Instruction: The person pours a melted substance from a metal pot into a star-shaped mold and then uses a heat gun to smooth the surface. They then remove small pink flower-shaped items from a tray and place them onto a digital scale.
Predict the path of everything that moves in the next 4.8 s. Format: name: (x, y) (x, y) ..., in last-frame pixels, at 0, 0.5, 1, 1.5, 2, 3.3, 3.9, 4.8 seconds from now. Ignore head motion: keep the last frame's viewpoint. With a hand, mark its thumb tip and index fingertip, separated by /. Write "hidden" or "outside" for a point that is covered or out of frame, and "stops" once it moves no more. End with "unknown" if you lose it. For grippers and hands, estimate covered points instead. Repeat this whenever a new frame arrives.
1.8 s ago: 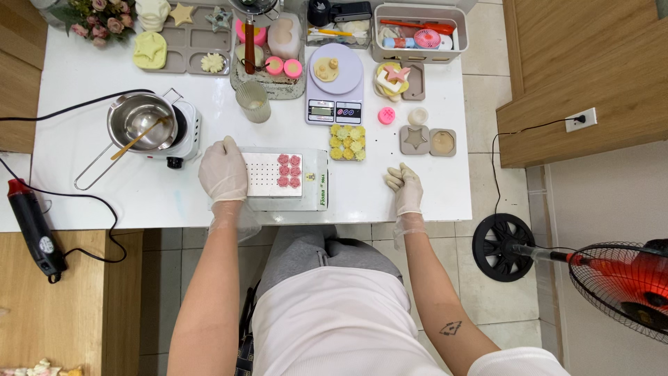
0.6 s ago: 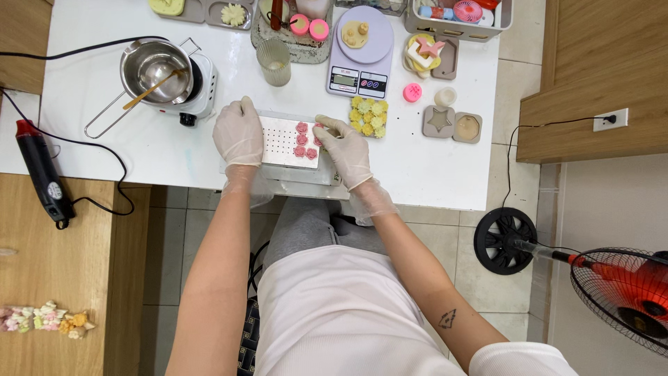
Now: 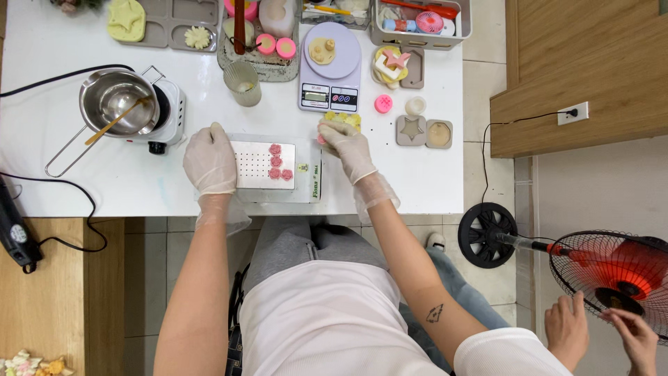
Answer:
small pink flower: hidden hidden hidden (352, 26) (353, 7) stops
small pink flower: (322, 140) (361, 79) (355, 64) (359, 55) hidden (361, 47) (364, 43) (356, 16)
left hand: (214, 124)/(219, 140) (212, 133)/(218, 149) (224, 145)/(222, 151) (222, 138)/(226, 149) (222, 140)/(227, 150) (223, 137)/(228, 146) (226, 137)/(230, 146) (226, 131)/(228, 148)
right hand: (324, 130)/(322, 125) (361, 67)/(361, 66) (351, 56)/(352, 54) (360, 47)/(359, 43) (356, 60)/(363, 58) (357, 63)/(367, 47) (352, 54)/(367, 41) (362, 62)/(368, 56)

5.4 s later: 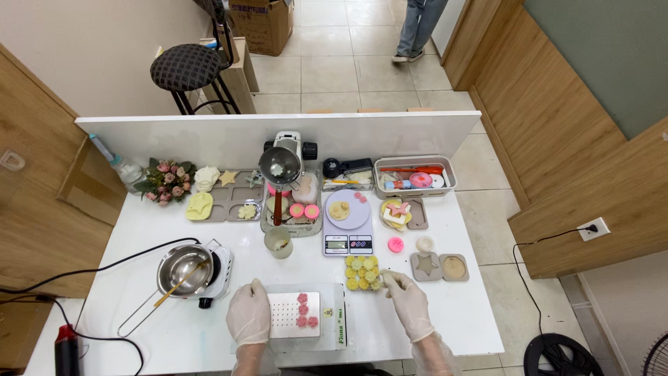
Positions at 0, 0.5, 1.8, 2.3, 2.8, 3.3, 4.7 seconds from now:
small pink flower: (302, 322) (302, 322) (297, 310) (296, 317) (308, 307) (360, 232) (362, 201)
small pink flower: (313, 322) (313, 322) (306, 315) (305, 317) (317, 306) hidden hidden
left hand: (255, 281)/(257, 294) (253, 278)/(254, 291) (253, 269)/(255, 281) (254, 270)/(256, 282) (253, 277)/(254, 290) (253, 280)/(254, 292) (260, 276)/(264, 282)
right hand: (386, 277)/(385, 278) (332, 294)/(329, 284) (298, 321)/(299, 300) (296, 322)/(298, 310) (308, 314)/(313, 304) (359, 238)/(365, 232) (358, 210)/(370, 207)

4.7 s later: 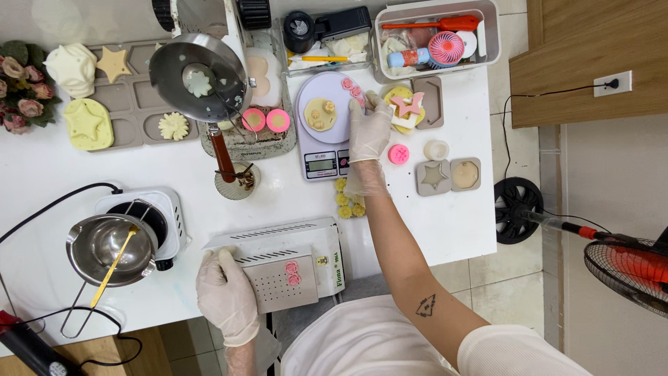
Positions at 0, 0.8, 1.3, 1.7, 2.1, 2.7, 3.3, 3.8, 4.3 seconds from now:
small pink flower: hidden (361, 112) (361, 112) (359, 113) (359, 107) (359, 103) (360, 105) (344, 97) (344, 97)
small pink flower: (291, 267) (291, 267) (291, 267) (291, 267) (291, 267) (291, 267) (291, 267) (291, 267) (275, 266)
left hand: (224, 253)/(233, 250) (225, 256)/(234, 253) (225, 258)/(234, 255) (226, 259)/(234, 256) (226, 253)/(233, 259) (225, 252)/(229, 256) (225, 252)/(228, 255) (210, 244)/(218, 250) (207, 245)/(215, 247)
right hand: (351, 101)/(370, 92) (353, 114)/(369, 102) (351, 112)/(369, 100) (349, 114)/(369, 99) (352, 110)/(365, 98) (351, 107)/(363, 104) (350, 105)/(366, 98) (323, 218)/(318, 197) (284, 268)/(259, 259)

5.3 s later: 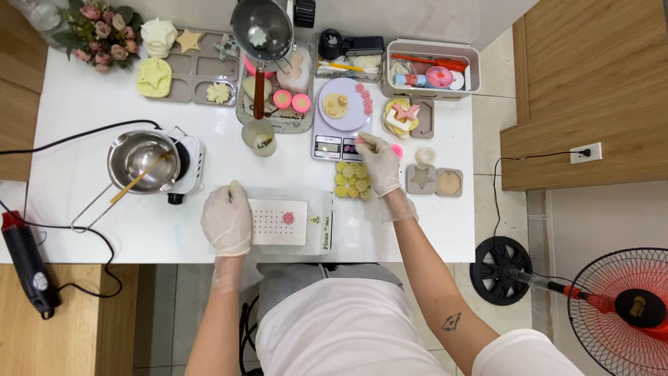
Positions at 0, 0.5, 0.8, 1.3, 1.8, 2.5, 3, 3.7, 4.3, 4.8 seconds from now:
small pink flower: (359, 141) (362, 119) (363, 119) (366, 116) (365, 118) (359, 116) stops
small pink flower: (288, 218) (288, 218) (288, 218) (288, 218) (288, 218) (288, 218) (289, 210) (358, 147) (349, 129) (351, 129)
left hand: (235, 182)/(236, 195) (241, 178)/(243, 186) (243, 176)/(247, 184) (244, 173)/(248, 182) (243, 178)/(246, 189) (230, 180)/(232, 193) (225, 179)/(227, 191) (228, 180)/(229, 193) (229, 181)/(234, 188) (230, 177)/(235, 184)
right hand: (358, 145)/(361, 135) (359, 125)/(371, 113) (360, 124)/(376, 114) (361, 122)/(380, 111) (359, 122)/(380, 110) (291, 226)/(288, 201) (289, 220)/(289, 206) (356, 149)/(362, 143) (343, 133)/(353, 122) (345, 131)/(364, 117)

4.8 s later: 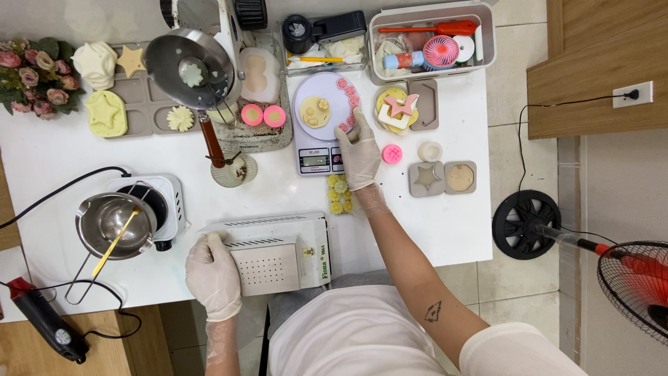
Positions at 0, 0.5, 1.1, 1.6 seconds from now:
right hand: (337, 133)/(356, 111) (336, 129)/(344, 116) (336, 130)/(344, 117) (337, 134)/(365, 113)

